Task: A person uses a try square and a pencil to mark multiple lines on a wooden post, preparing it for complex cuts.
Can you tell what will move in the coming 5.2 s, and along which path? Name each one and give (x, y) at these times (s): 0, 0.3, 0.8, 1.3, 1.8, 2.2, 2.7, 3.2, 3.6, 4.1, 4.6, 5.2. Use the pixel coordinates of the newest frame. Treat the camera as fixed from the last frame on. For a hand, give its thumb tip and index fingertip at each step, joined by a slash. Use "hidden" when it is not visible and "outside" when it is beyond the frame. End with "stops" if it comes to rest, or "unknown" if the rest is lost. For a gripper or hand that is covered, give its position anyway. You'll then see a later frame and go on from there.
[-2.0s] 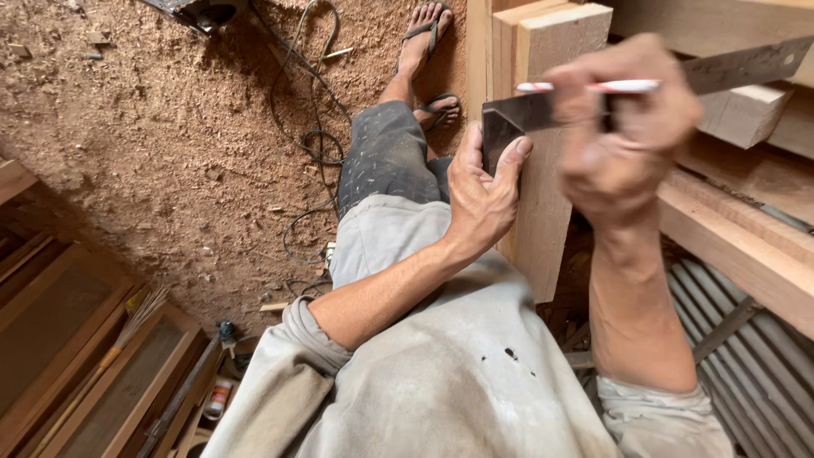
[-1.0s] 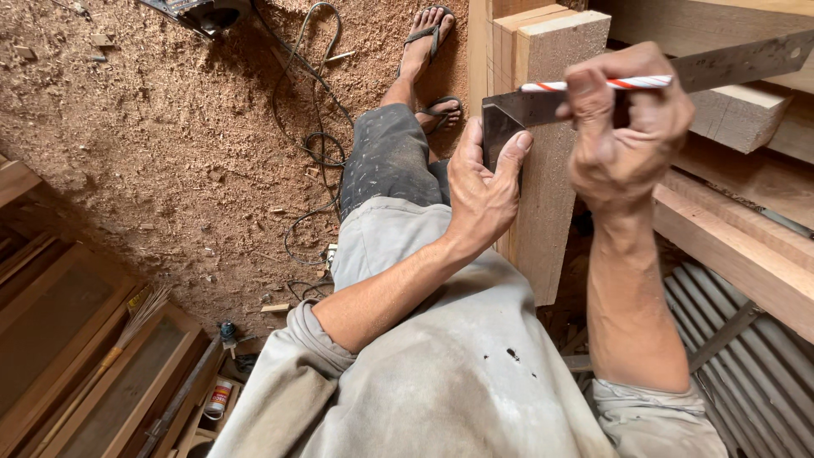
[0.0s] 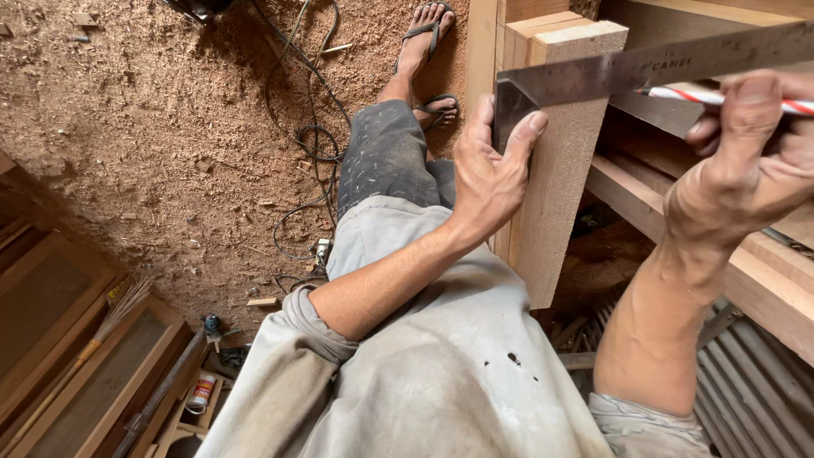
steel try square: (623, 71) (629, 56) (642, 49) (635, 51) (646, 47) (631, 60) (645, 91) (662, 249) (554, 314) (467, 312) (545, 292) (545, 288)
red and white striped pencil: (731, 100) (718, 105) (683, 50) (753, 6) (578, 40) (600, 179) (592, 180) (560, 328) (488, 346) (422, 326) (464, 287) (466, 280)
left hand: (535, 115)/(520, 127) (537, 100)/(518, 116) (539, 99)/(523, 108) (538, 99)/(526, 106) (533, 107)/(518, 103) (531, 115)/(516, 111) (543, 129)/(524, 118) (541, 317)/(572, 266) (503, 303)/(573, 292) (485, 216)/(560, 230) (464, 277)/(526, 305) (468, 265)/(509, 287)
right hand: (761, 80)/(734, 92) (723, 78)/(702, 99) (686, 19)/(661, 45) outside/(731, 11) (581, 11)/(569, 50) (575, 161)/(591, 154) (571, 161)/(589, 156) (548, 321)/(543, 323) (507, 327)/(487, 330) (446, 313)/(424, 314) (493, 283)/(469, 277) (495, 279)/(474, 272)

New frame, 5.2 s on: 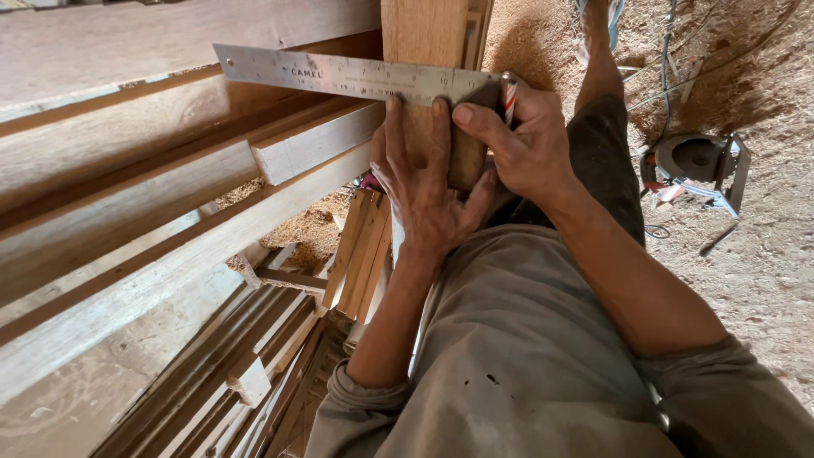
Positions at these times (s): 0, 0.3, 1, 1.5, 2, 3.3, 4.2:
red and white striped pencil: (509, 102) (510, 100) (595, 40) (505, 62) (338, 41) (503, 113) (469, 85)
right hand: (459, 107)/(490, 132) (459, 103)/(499, 134) (578, 34)/(540, 39) (461, 57)/(491, 61) (322, 52)/(349, 45) (463, 114)/(493, 144) (454, 85)/(457, 85)

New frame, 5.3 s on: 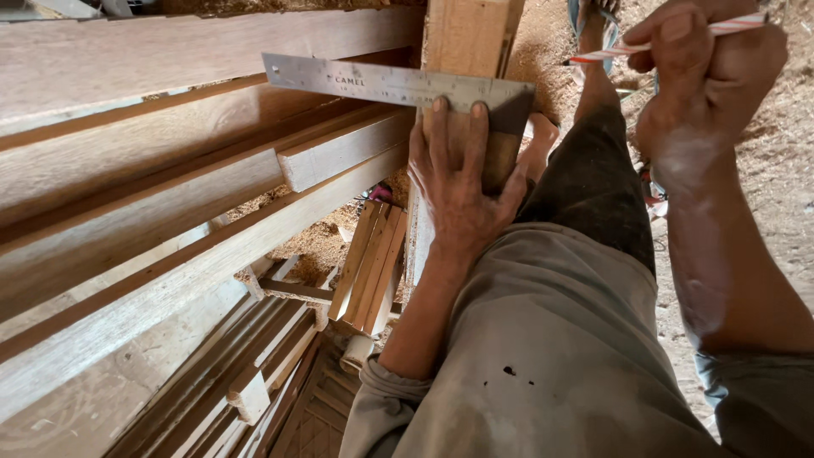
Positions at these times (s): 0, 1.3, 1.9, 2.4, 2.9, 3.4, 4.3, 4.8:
steel try square: (417, 88) (419, 50) (435, 41) (440, 35) outside (805, 0) (482, 150) (469, 141)
red and white striped pencil: (666, 41) (579, 20) outside outside (729, 7) (808, 102) (490, 182) (498, 209)
short squared wooden post: (452, 146) (452, 146) (452, 146) (452, 146) (452, 146) (452, 171) (464, 170) (464, 170)
left hand: (521, 162)/(482, 110) (538, 130)/(495, 75) (556, 131)/(502, 70) (556, 127)/(506, 66) (489, 172)/(439, 140) (439, 203)/(416, 143) (426, 203)/(435, 164) (413, 159)/(418, 151)
right hand: (681, 10)/(622, 39) (520, 24)/(546, 31) outside outside outside (789, 83)/outside (442, 169)/(451, 164) (467, 206)/(485, 206)

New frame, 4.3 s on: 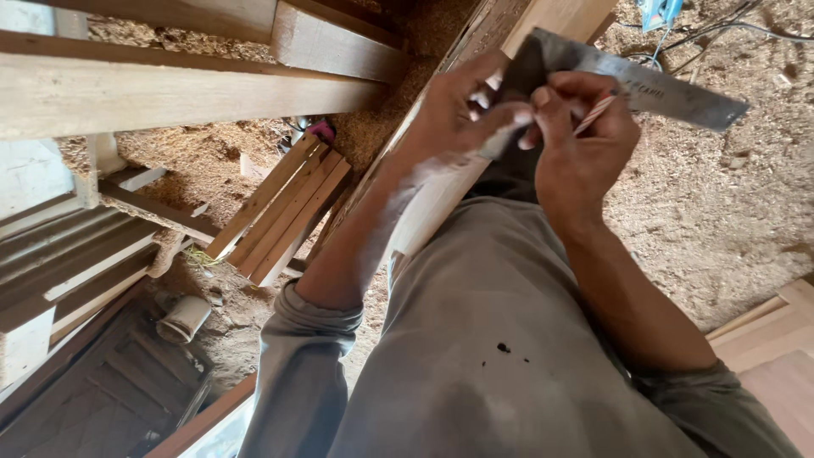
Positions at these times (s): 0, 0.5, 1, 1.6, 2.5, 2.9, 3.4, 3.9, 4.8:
steel try square: (610, 76) (547, 78) (538, 57) (539, 45) (542, 42) (541, 41) (551, 52) (572, 18) outside
red and white striped pencil: (593, 114) (515, 165) (515, 165) (517, 166) (603, 7) (597, 49) outside outside outside
left hand: (523, 111)/(527, 79) (475, 74)/(470, 72) (486, 53)/(473, 58) (486, 45)/(468, 59) (486, 34)/(445, 63) (485, 30)/(442, 62) (490, 39)/(458, 66) (509, 11)/(468, 36) outside/(479, 16)
right hand: (545, 85)/(555, 83) (483, 153)/(499, 159) (481, 150)/(499, 158) (483, 152)/(502, 160) (598, 2)/(594, 21) (587, 49)/(580, 47) outside outside outside

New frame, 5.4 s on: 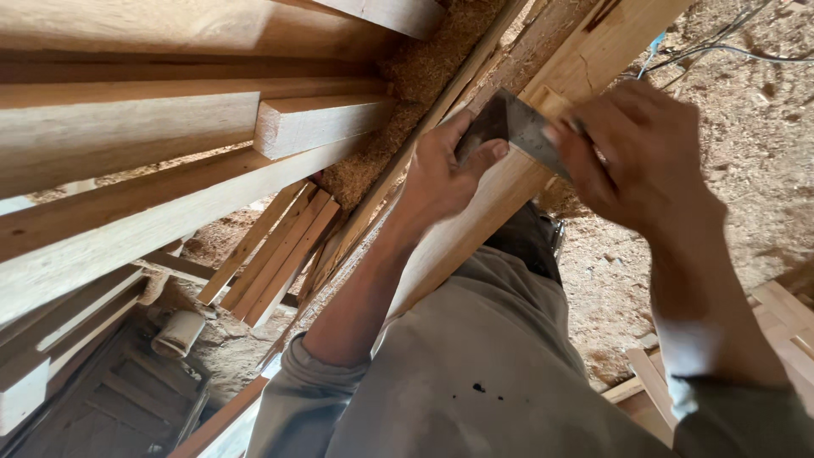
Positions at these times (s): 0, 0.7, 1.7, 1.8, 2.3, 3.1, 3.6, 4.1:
steel try square: (563, 158) (505, 231) (386, 273) (401, 276) (433, 301) stops
red and white striped pencil: (575, 130) (779, 202) (359, 218) (357, 227) (398, 244) (381, 264) (384, 254) (383, 253)
left hand: (505, 143)/(477, 156) (439, 221)/(438, 211) (475, 323)/(451, 305) (486, 291)/(455, 281) (464, 274)/(424, 288) (492, 246)/(424, 279) (487, 250)/(419, 279) (484, 254)/(412, 284)
right hand: (554, 122)/(571, 139) (774, 196)/(712, 191) (373, 242)/(397, 221) (372, 245)/(393, 223) (423, 260)/(419, 265) (400, 285)/(402, 269) (403, 276)/(407, 267) (404, 274)/(406, 265)

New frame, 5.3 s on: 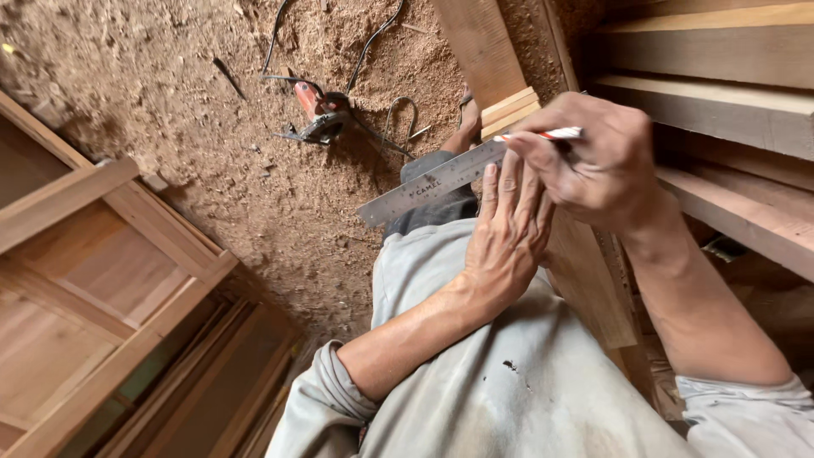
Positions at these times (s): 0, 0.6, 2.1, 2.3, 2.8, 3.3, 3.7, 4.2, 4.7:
steel try square: (464, 168) (460, 169) (500, 178) (501, 180) (502, 182) (487, 189) (497, 184) (504, 179) (505, 187)
red and white striped pencil: (537, 135) (501, 127) (585, 174) (593, 175) (605, 171) (576, 174) (611, 139) (649, 110) hidden
left hand: (543, 216)/(551, 170) (542, 215)/(554, 169) (567, 258)/(566, 200) (564, 254)/(560, 202) (554, 257)/(552, 205) (539, 243)/(549, 212) (550, 230)/(560, 197) (547, 227)/(560, 193) (573, 292)/(536, 210)
right hand: (517, 134)/(523, 134) (486, 120)/(492, 127) (552, 191)/(567, 191) (556, 191)/(575, 198) (567, 188)/(591, 199) (557, 175)/(555, 175) (591, 123)/(614, 138) (642, 93)/(640, 133) (566, 193)/(585, 214)

